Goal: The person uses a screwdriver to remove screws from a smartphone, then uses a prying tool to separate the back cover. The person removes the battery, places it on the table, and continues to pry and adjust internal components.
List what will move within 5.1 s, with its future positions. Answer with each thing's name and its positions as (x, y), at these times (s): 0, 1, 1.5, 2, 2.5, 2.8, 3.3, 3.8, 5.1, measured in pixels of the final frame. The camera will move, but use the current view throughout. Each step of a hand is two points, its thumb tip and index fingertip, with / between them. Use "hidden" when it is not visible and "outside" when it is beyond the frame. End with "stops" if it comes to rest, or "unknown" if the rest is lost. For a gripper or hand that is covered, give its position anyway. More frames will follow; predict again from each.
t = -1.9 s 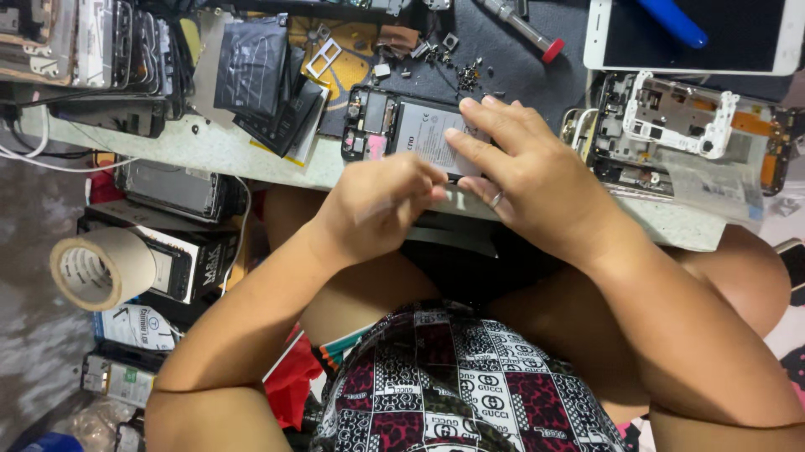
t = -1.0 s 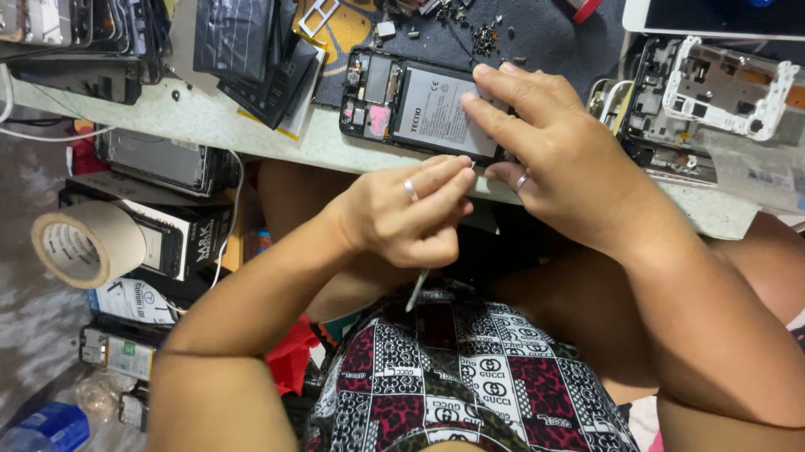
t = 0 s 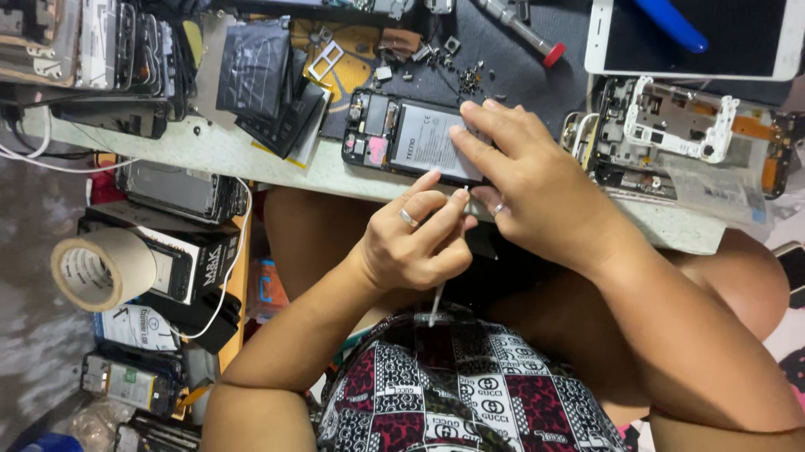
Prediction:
thin metal prying tool: (449, 255) (438, 256) (420, 256) (427, 252) (421, 250) (390, 251) (380, 248) (388, 244) (403, 246)
left hand: (472, 216)/(445, 238) (457, 218)/(440, 236) (442, 216)/(415, 248) (448, 215)/(423, 233) (446, 219)/(420, 237) (416, 221)/(390, 242) (408, 217)/(387, 222) (412, 213)/(392, 217) (414, 262)/(421, 260)

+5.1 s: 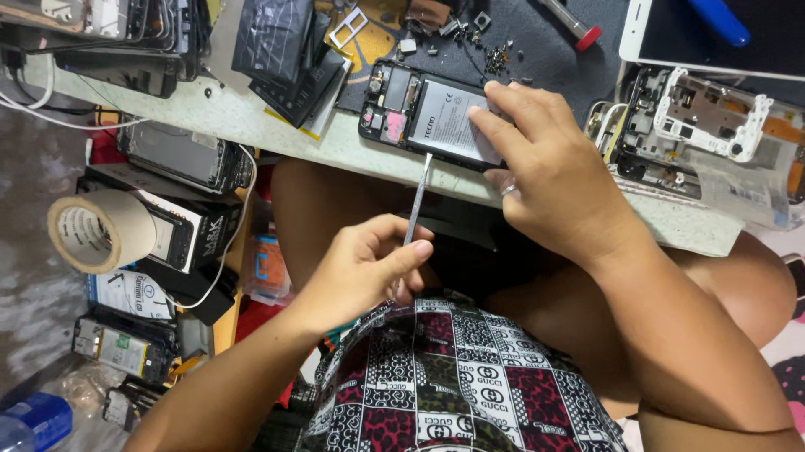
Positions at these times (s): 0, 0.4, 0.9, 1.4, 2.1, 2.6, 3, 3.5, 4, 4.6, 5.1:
thin metal prying tool: (411, 226) (413, 223) (373, 207) (360, 197) (350, 172) (365, 192) (372, 195) (388, 198) (368, 193) (431, 224) (438, 221)
left hand: (422, 244)/(428, 242) (415, 230)/(432, 246) (375, 214)/(379, 192) (354, 225)/(371, 179) (340, 187)/(348, 175) (364, 214)/(368, 192) (373, 213)/(377, 182) (400, 190)/(389, 194) (370, 202)/(363, 192) (449, 184)/(446, 158) (451, 179)/(447, 164)
right hand: (498, 180)/(475, 113) (498, 181)/(476, 113) (497, 180)/(476, 114) (498, 180)/(477, 112) (497, 179)/(476, 113) (495, 177)/(473, 108) (498, 177)/(471, 114) (494, 181)/(469, 115) (493, 176)/(476, 112) (497, 172)/(477, 108) (482, 170)/(467, 119)

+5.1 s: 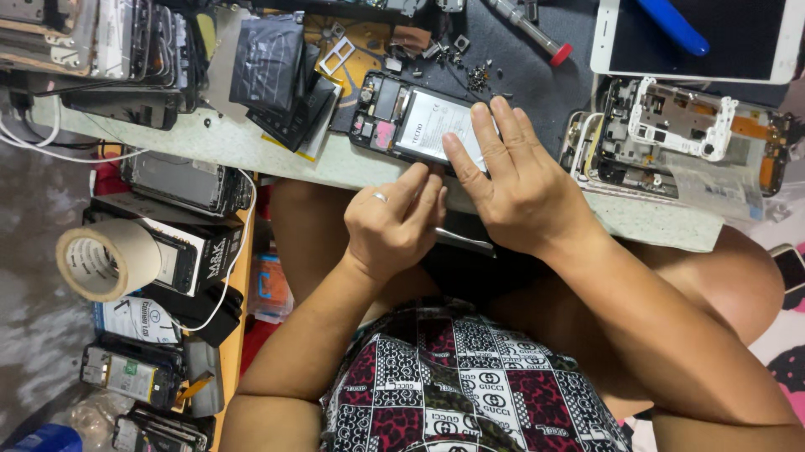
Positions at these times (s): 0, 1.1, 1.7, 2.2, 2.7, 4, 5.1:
opened black smartphone with Tecno battery: (439, 129) (433, 126) (419, 150) (407, 187) (416, 207) (413, 130) (423, 126)
thin metal prying tool: (430, 229) (396, 230) (331, 204) (338, 268) (344, 286) (438, 234) (360, 175)
left hand: (441, 188)/(436, 174) (436, 207)/(417, 179) (385, 203)/(368, 152) (344, 239)/(352, 209) (348, 252)/(367, 229) (460, 218)/(443, 186) (367, 194)/(359, 193)
right hand: (469, 178)/(452, 131) (492, 177)/(455, 136) (490, 165)/(457, 147) (501, 156)/(469, 144) (452, 160)/(440, 135) (473, 165)/(464, 114) (434, 197)/(436, 118)

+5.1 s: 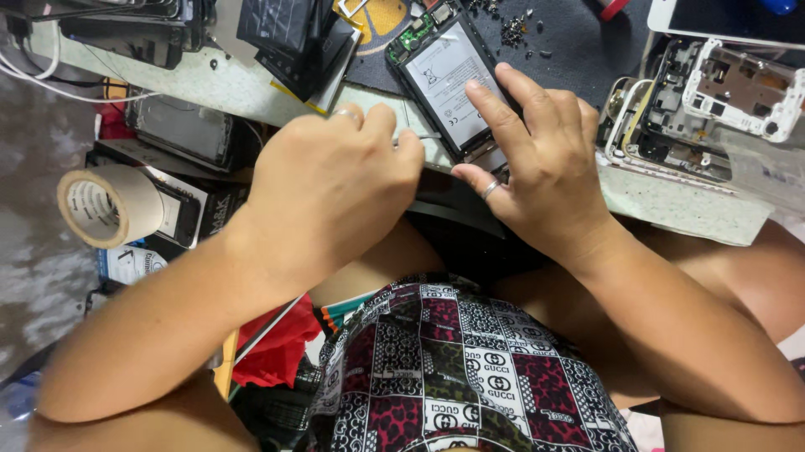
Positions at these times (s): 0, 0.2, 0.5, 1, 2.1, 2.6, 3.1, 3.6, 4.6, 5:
opened black smartphone with Tecno battery: (458, 93) (456, 86) (439, 64) (464, 98) (454, 95) (455, 104) (451, 97) (448, 86) (453, 87) (467, 88)
thin metal prying tool: (384, 143) (384, 144) (385, 146) (385, 149) hidden (425, 168) (393, 135) (363, 104) (306, 37) (322, 45)
left hand: (390, 165)/(381, 164) (442, 162)/(432, 158) (460, 183)/(468, 157) (390, 166)/(404, 144) (457, 187)/(442, 178) (459, 162)/(451, 155) (375, 165)/(386, 141) (351, 100)/(353, 82) (324, 37)/(291, 28) (349, 27)/(317, 8)
right hand: (461, 174)/(475, 84) (479, 165)/(478, 90) (468, 155)/(496, 97) (461, 176)/(472, 97) (470, 151)/(476, 100) (466, 163)/(472, 97) (463, 167)/(475, 120) (475, 143)/(479, 133) (455, 148)/(482, 53) (446, 135)/(488, 24)

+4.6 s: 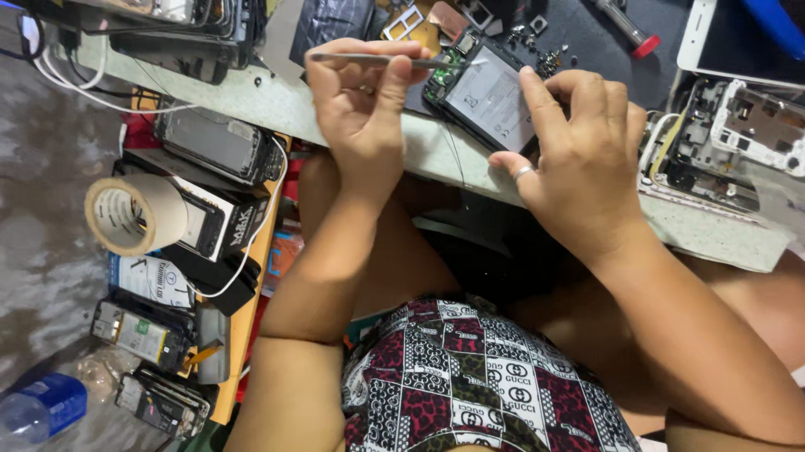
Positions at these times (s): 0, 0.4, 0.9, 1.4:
opened black smartphone with Tecno battery: (501, 110) (514, 112) (520, 107) (520, 103)
thin metal prying tool: (384, 60) (399, 68) (411, 75) (415, 77)
left hand: (401, 60)/(372, 52) (423, 54)/(399, 37) (438, 68)/(412, 57) (443, 71)/(416, 61)
right hand: (498, 165)/(531, 82) (490, 153)/(539, 57) (493, 147)/(549, 61) (492, 152)/(540, 56)

